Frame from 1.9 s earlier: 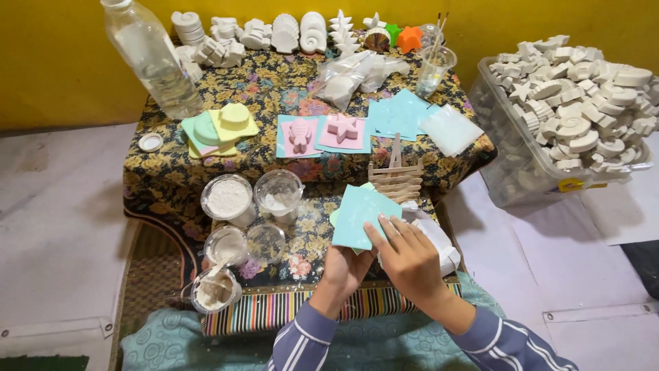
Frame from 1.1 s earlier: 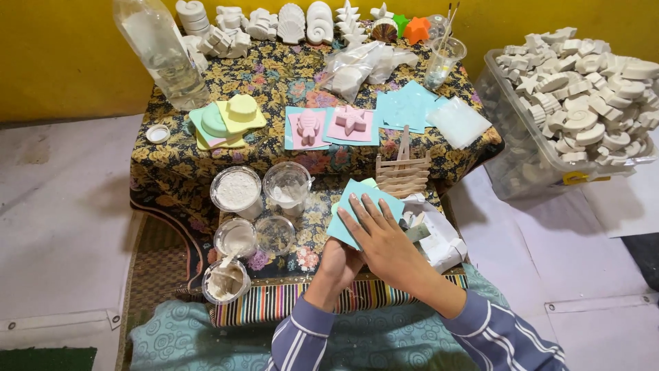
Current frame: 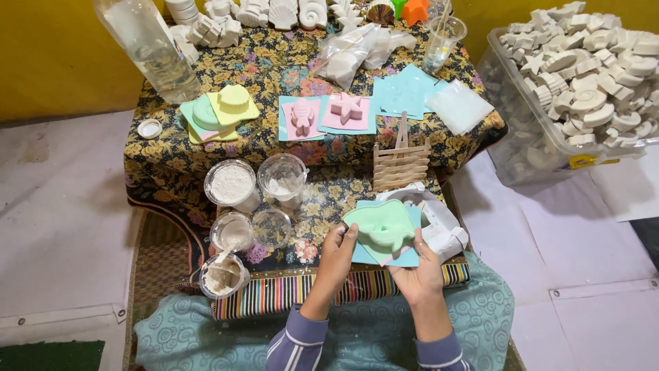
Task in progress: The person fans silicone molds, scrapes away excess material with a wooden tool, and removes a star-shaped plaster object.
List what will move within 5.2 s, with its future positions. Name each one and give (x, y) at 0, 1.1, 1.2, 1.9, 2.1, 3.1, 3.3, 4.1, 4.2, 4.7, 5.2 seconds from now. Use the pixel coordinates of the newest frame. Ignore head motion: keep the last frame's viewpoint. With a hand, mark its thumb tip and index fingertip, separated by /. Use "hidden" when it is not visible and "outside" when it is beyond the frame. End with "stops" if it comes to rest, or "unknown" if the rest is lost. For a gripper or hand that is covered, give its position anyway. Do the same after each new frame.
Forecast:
green dolphin silicone mold: (380, 227) (292, 57) (281, 60) (278, 80) (278, 82) (272, 80) stops
light blue square sheet: (389, 239) (304, 70) (292, 71) (284, 88) (285, 90) (280, 88) stops
pink star silicone mold: (346, 111) (346, 111) (346, 111) (346, 111) (346, 111) (346, 111) (346, 115) (354, 140) (357, 150) (355, 204) hidden
light blue square sheet: (347, 116) (347, 116) (347, 116) (347, 116) (347, 116) (347, 116) (338, 122) (353, 144) (355, 155) (340, 209) (347, 228)
left hand: (354, 226)/(362, 223) (332, 252)/(337, 249) (333, 252)/(339, 250) (331, 248)/(336, 246) (330, 249)/(336, 247) (331, 250)/(337, 246) (331, 250)/(338, 247) (334, 157)/(348, 160) (336, 153)/(346, 156) (340, 218)/(350, 201) (366, 262)/(355, 221)
right hand: (422, 233)/(404, 220) (329, 51)/(323, 54) (317, 49)/(310, 58) (310, 68)/(304, 76) (309, 69)/(310, 78) (347, 136)/(346, 109) (341, 138)/(349, 109) (366, 153)/(372, 154) (368, 165)/(374, 167) (365, 230)/(369, 200) (362, 235)/(355, 215)

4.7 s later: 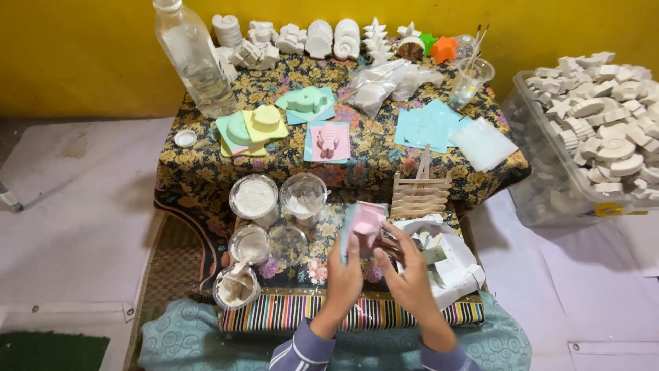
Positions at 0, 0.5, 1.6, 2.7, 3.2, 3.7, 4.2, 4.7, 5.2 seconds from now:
pink star silicone mold: (368, 225) hidden (398, 239) (374, 250) (370, 252) (373, 252) (387, 251) (413, 243) (407, 246)
light blue square sheet: (352, 229) (357, 248) (355, 269) (368, 266) stops
white plaster star: hidden hidden (398, 234) (374, 245) (370, 246) (375, 246) (390, 243) (419, 235) (415, 239)
left hand: (352, 238)/(363, 222) (373, 284)/(366, 242) (334, 257)/(340, 266) (360, 248)/(355, 244) (355, 244)/(353, 245) (372, 245)/(358, 240) (385, 241)/(368, 224) (413, 238)/(407, 227) (407, 241)/(405, 231)
right hand: (376, 253)/(382, 223) (371, 256)/(366, 236) (430, 240)/(408, 226) (391, 252)/(382, 240) (387, 241)/(388, 236) (378, 245)/(387, 249) (398, 241)/(403, 247) (431, 232)/(428, 239) (426, 235)/(422, 237)

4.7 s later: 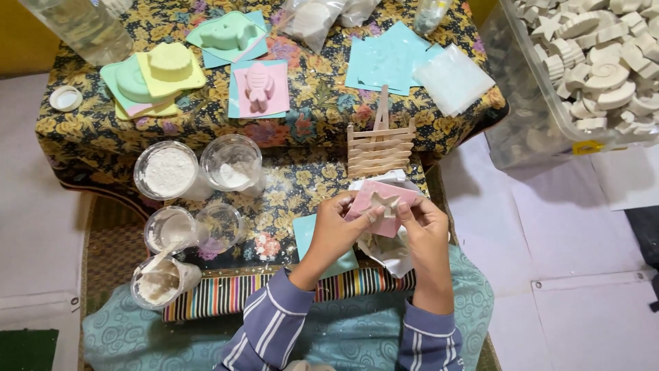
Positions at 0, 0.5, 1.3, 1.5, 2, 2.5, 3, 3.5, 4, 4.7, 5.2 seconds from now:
pink star silicone mold: (384, 207) (379, 209) (376, 203) (379, 200) (383, 199) (384, 207) (402, 191) (398, 201) (401, 202) (403, 208) (397, 203)
white plaster star: (385, 206) (383, 210) (379, 208) (383, 205) (388, 206) (391, 213) (379, 200) (371, 202) (373, 201) (372, 206) (364, 202)
left hand: (378, 212)/(372, 197) (372, 214)/(370, 201) (368, 212)/(367, 199) (371, 210)/(370, 196) (378, 207)/(380, 198) (382, 221)/(380, 214) (402, 218)/(388, 203) (381, 206)/(380, 226) (379, 207)/(382, 225) (372, 205)/(371, 226) (373, 203)/(373, 218)
right hand: (399, 202)/(396, 210) (394, 204)/(390, 206) (395, 200)/(392, 206) (400, 197)/(394, 203) (407, 197)/(401, 201) (404, 199)/(396, 200) (406, 203)/(403, 212) (408, 202)/(403, 210) (420, 201)/(412, 203) (422, 196)/(414, 202) (389, 215)/(396, 225)

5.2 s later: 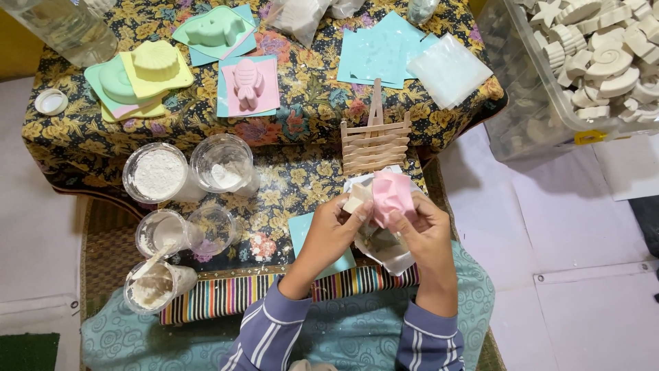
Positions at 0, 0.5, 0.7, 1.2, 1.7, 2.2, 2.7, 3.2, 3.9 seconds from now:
pink star silicone mold: (393, 200) (412, 201) (431, 200) (430, 199) (418, 204) (410, 197) (409, 197) (403, 185) (412, 189)
white plaster star: (358, 201) (372, 205) (362, 201) (323, 220) (323, 234) (315, 241) stops
left hand: (368, 201)/(369, 217) (370, 204)/(380, 213) (351, 193)/(367, 200) (331, 235)/(324, 227) (330, 243)/(307, 207) (394, 198)/(388, 190) (398, 201)/(381, 180) (383, 193)/(370, 181) (371, 191)/(383, 173)
right hand: (385, 212)/(392, 223) (422, 200)/(425, 207) (450, 198)/(444, 191) (459, 199)/(450, 188) (447, 204)/(436, 190) (408, 198)/(422, 199) (412, 193)/(421, 202) (393, 202)/(417, 186) (423, 201)/(437, 196)

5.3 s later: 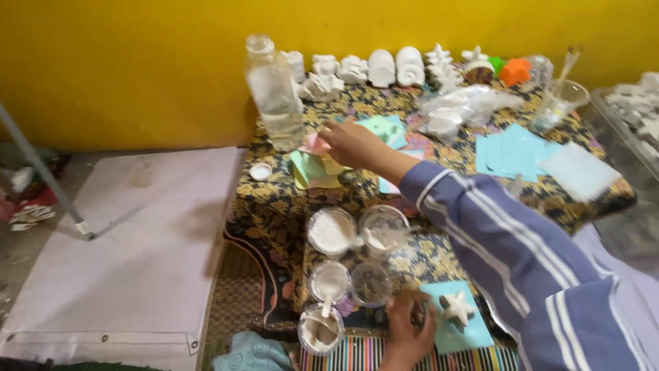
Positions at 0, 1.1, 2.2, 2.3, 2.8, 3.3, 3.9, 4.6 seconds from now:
pink star silicone mold: (317, 143) (361, 136) stops
white plaster star: (458, 308) (448, 273) (493, 268) (493, 270) (500, 271) (496, 271) stops
left hand: (431, 310)/(429, 301) (467, 291)/(447, 264) (472, 243)/(500, 259) (475, 246)/(500, 261) (484, 254)/(499, 259) (478, 250)/(498, 264) (482, 256)/(500, 263) (479, 249)/(505, 261)
right hand: (326, 149)/(323, 135) (523, 266)/(527, 251) (524, 275)/(523, 258) (521, 272)/(520, 261) (523, 269)/(524, 266) (524, 284)/(518, 274) (520, 279)/(518, 276) (522, 276)/(521, 268)

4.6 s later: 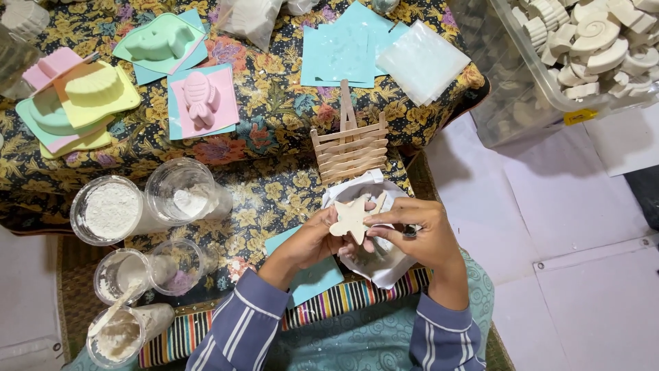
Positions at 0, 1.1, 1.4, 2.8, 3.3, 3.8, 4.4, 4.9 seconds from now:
white plaster star: (351, 220) (357, 224) (358, 223) (366, 215) (359, 220) (362, 217) stops
left hand: (332, 202)/(367, 209) (337, 215)/(361, 213) (335, 212)/(361, 210) (354, 222)/(354, 238) (363, 251)/(368, 229) (366, 245)/(369, 217) (367, 243)/(370, 218) (358, 241)/(363, 236)
right hand: (372, 232)/(369, 223) (371, 218)/(374, 219) (376, 218)/(376, 215) (375, 211)/(383, 211) (367, 220)/(371, 215) (372, 216)/(377, 214) (367, 212)/(375, 208) (372, 211)/(373, 192)

